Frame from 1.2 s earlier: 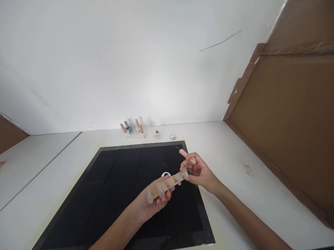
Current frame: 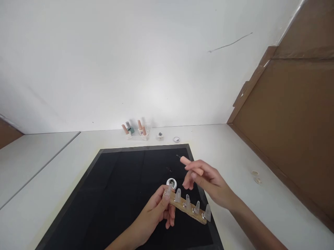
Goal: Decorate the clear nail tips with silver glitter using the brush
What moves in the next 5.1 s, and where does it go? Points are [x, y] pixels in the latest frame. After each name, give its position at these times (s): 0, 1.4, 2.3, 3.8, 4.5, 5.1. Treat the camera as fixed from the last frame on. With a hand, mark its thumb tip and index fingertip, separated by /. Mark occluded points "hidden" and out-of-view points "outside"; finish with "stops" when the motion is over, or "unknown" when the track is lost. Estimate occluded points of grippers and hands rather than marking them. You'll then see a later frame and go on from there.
peach-handled polish brush: [190, 165] [191, 189] [195, 180] [195, 186] [193, 193] [195, 184]
wooden nail tip stand: [187, 208] [190, 219] [186, 218] [185, 223] [186, 219] [182, 218]
clear nail tip on metal peg: [169, 190] [177, 205] [176, 203] [180, 210] [180, 209] [177, 206]
left hand: [171, 191]/[176, 195] [177, 205]/[181, 210] [175, 205]/[178, 208] [178, 212]/[178, 214] [177, 214]/[176, 213] [175, 207]/[176, 211]
right hand: [193, 172]/[186, 170] [193, 183]/[186, 188] [202, 175]/[192, 175] [192, 183]/[191, 187] [192, 193]/[189, 195] [193, 181]/[192, 185]

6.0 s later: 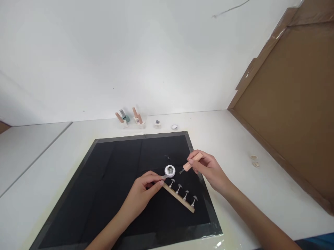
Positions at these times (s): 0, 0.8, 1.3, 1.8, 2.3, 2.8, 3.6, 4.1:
peach-handled polish brush: [192, 162] [187, 162] [180, 164] [178, 165] [178, 162] [190, 175] stops
wooden nail tip stand: [178, 197] [174, 202] stops
clear nail tip on metal peg: [165, 178] [158, 186] [159, 170] [157, 172] [158, 174] [164, 184] [167, 190] [167, 190]
left hand: [164, 180]/[168, 181] [156, 190]/[161, 192] [159, 173]/[159, 170] [159, 176]/[158, 174] [160, 177]/[159, 176] [163, 185]/[164, 184] [166, 192]/[167, 190] [166, 193]/[167, 191]
right hand: [188, 159]/[190, 166] [182, 162]/[183, 170] [175, 165]/[176, 172] [173, 165]/[175, 172] [176, 162]/[176, 167] [193, 175]/[187, 178] [186, 177]/[184, 178] [187, 178]/[184, 180]

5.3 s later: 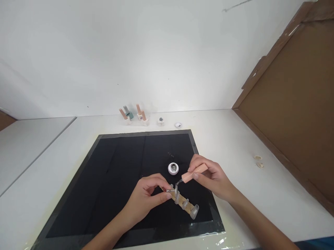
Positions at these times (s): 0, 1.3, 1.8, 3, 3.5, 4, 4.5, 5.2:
peach-handled polish brush: [194, 174] [194, 168] [193, 162] [189, 161] [186, 173] [189, 170] [192, 162] [188, 179]
clear nail tip on metal peg: [176, 190] [177, 192] [170, 180] [164, 174] [167, 176] [167, 177] [167, 176] [169, 179]
left hand: [172, 194]/[174, 191] [173, 194]/[174, 191] [170, 185]/[171, 184] [166, 176]/[168, 176] [168, 178]/[171, 181] [168, 179]/[172, 183] [168, 177]/[171, 180] [169, 181]/[172, 188]
right hand: [191, 174]/[189, 176] [193, 167]/[190, 169] [190, 161]/[188, 163] [187, 160]/[185, 163] [186, 174]/[182, 174] [187, 171]/[184, 173] [194, 165]/[189, 163] [186, 179]/[182, 180]

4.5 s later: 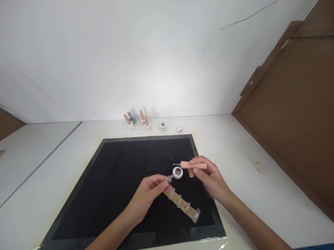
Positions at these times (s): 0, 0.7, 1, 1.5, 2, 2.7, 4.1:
peach-handled polish brush: [193, 165] [189, 181] [193, 180] [196, 180] [196, 180] [193, 182] [198, 183]
clear nail tip on metal peg: [169, 178] [171, 182] [171, 182] [172, 183] [172, 184] stops
left hand: [171, 179]/[173, 183] [172, 183]/[174, 190] [172, 183]/[174, 189] [173, 184]/[176, 190] [173, 185]/[175, 191] [173, 186]/[175, 192] [174, 186]/[176, 196]
right hand: [194, 168]/[190, 165] [188, 180]/[184, 182] [192, 179]/[187, 184] [194, 180]/[190, 185] [194, 179]/[191, 185] [192, 181]/[190, 185] [195, 182]/[195, 187]

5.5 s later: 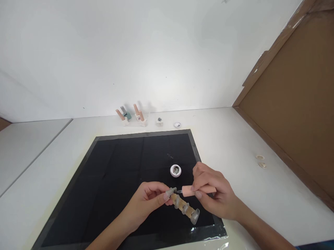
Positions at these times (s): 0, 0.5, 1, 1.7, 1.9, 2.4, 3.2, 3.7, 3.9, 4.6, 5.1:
peach-handled polish brush: [197, 190] [194, 194] [196, 190] [199, 183] [198, 198] [199, 198] [199, 190] [200, 198] [198, 188] [199, 196] [199, 196]
clear nail tip on metal peg: [172, 192] [172, 192] [172, 192] [174, 197] [174, 196] [176, 199] [177, 203] stops
left hand: [173, 192]/[174, 202] [173, 194]/[174, 202] [172, 194]/[175, 201] [168, 195]/[176, 196] [168, 195]/[174, 195] [170, 199]/[176, 198] [171, 203]/[178, 203] stops
right hand: [194, 188]/[193, 196] [193, 192]/[192, 199] [194, 187]/[193, 194] [197, 183]/[196, 191] [197, 193]/[197, 204] [198, 193]/[198, 204] [198, 187]/[197, 197] [199, 193]/[199, 205] [197, 187]/[197, 196] [198, 191]/[199, 204] [198, 192]/[198, 204]

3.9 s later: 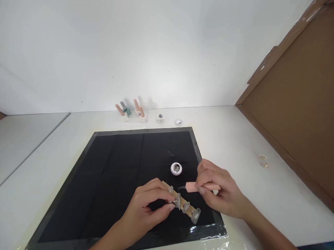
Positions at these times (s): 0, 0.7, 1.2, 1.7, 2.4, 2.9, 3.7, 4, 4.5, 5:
peach-handled polish brush: [201, 187] [202, 196] [202, 196] [203, 198] [202, 185] [203, 183] [202, 188] [203, 191] [201, 191] [201, 196]
right hand: [200, 186]/[200, 196] [201, 191]/[202, 204] [201, 191]/[201, 204] [202, 192]/[203, 202] [201, 183]/[202, 192] [201, 183]/[201, 190] [200, 185]/[201, 195] [201, 187]/[202, 194] [198, 190]/[199, 199] [196, 190]/[198, 198]

